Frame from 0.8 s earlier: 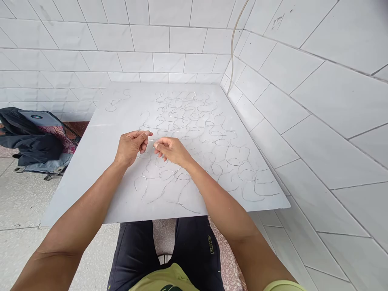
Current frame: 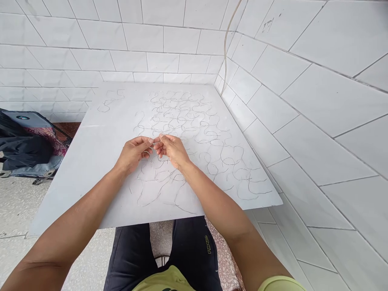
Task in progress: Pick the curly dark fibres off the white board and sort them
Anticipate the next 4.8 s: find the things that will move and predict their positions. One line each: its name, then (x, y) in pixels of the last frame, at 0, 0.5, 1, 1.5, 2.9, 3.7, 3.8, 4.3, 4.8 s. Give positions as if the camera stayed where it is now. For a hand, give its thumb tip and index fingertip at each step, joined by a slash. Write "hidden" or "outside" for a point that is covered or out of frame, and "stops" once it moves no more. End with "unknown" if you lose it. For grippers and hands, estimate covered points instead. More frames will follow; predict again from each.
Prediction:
curly dark fibre: (153, 145) (158, 142) (156, 144) (154, 145) (153, 140) (155, 143) (155, 141) (155, 152) (155, 150)
left hand: (153, 140)/(153, 145) (156, 143)/(154, 149) (152, 139)/(151, 144) (152, 137)/(148, 144) (153, 139)/(151, 146) (154, 144)/(152, 146) (155, 146)/(153, 147) (156, 156)/(153, 158) (154, 153)/(152, 154)
right hand: (158, 132)/(155, 142) (162, 134)/(159, 137) (161, 135)/(156, 137) (155, 139)/(158, 149) (157, 135)/(154, 139) (161, 137)/(155, 129) (161, 140)/(150, 135) (164, 148)/(158, 158) (159, 146)/(166, 155)

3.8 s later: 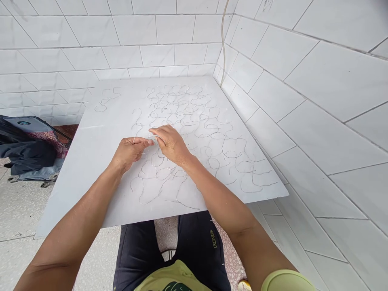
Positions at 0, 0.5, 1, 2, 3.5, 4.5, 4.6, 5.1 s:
curly dark fibre: (153, 139) (154, 150) (154, 148) (154, 142) (160, 140) (158, 143) (158, 144) (153, 141)
left hand: (153, 144)/(151, 145) (155, 154)/(152, 156) (153, 151)/(151, 153) (151, 144)/(148, 148) (158, 146)/(155, 151) (156, 146)/(153, 152) (155, 144)/(152, 150) (152, 141)/(150, 148)
right hand: (159, 137)/(147, 133) (162, 145)/(157, 156) (158, 143)/(165, 153) unknown

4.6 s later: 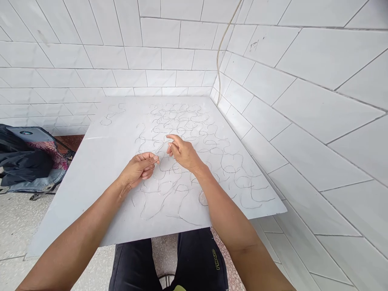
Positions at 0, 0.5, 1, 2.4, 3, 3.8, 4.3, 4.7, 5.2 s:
curly dark fibre: (162, 157) (158, 154) (156, 154) (155, 152) (155, 153) (161, 153) (165, 158) (166, 158) (158, 158)
left hand: (159, 157)/(157, 163) (157, 154)/(154, 161) (154, 149)/(156, 162) (150, 151)/(155, 153) (153, 152)/(157, 153) (145, 144)/(158, 149) (160, 163)/(164, 158) (164, 171)/(168, 168) (156, 151)/(159, 153)
right hand: (170, 145)/(164, 139) (168, 142)/(162, 141) (166, 143)/(162, 146) (162, 154)/(156, 153) (164, 153)/(154, 152) (166, 146)/(159, 146) (171, 143)/(162, 142) (171, 143)/(163, 143) (163, 149)/(158, 147)

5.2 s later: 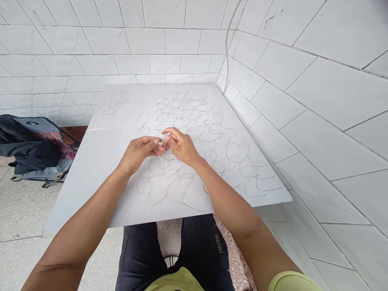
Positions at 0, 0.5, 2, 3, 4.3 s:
curly dark fibre: (162, 147) (158, 149) (152, 145) (157, 144) (115, 109)
left hand: (160, 139)/(162, 142) (157, 141)/(158, 146) (146, 132)/(149, 137) (155, 137)/(154, 147) (112, 108)/(113, 112)
right hand: (167, 137)/(162, 136) (163, 142)/(159, 145) (155, 151)/(161, 158) (164, 137)/(165, 145) (162, 139)/(168, 151)

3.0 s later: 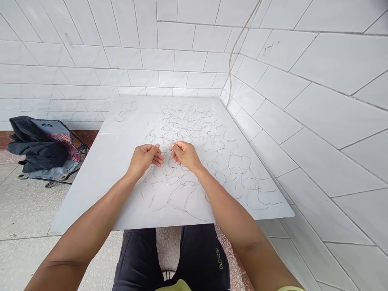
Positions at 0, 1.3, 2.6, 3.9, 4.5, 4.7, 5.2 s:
curly dark fibre: (164, 151) (127, 116) hidden hidden hidden hidden hidden
curly dark fibre: hidden hidden (160, 135) (180, 131) (180, 143) (175, 146) (176, 150)
left hand: (163, 144)/(162, 154) (124, 115)/(125, 119) (137, 144)/(140, 146) (158, 140)/(157, 133) (170, 145)/(170, 147) (173, 148)/(174, 148) (178, 152)/(181, 149)
right hand: (172, 145)/(171, 152) (170, 147)/(175, 158) (158, 135)/(162, 137) (183, 127)/(184, 131) (185, 137)/(187, 139) (183, 137)/(184, 140) (178, 146)/(173, 145)

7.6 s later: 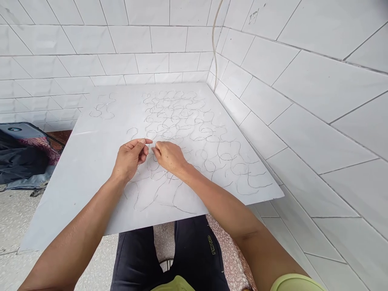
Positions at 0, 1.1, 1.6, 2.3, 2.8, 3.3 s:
curly dark fibre: (152, 146) (149, 145) (153, 144) (156, 142) (158, 143) (159, 143)
left hand: (147, 140)/(152, 144) (150, 142)/(151, 145) (152, 144)/(154, 147) (151, 145)/(152, 149) (152, 145)/(154, 150) (159, 149)/(160, 153)
right hand: (155, 148)/(160, 155) (152, 149)/(155, 158) (157, 141)/(154, 140) (164, 139)/(161, 145) (163, 137)/(165, 145) (163, 137)/(157, 141)

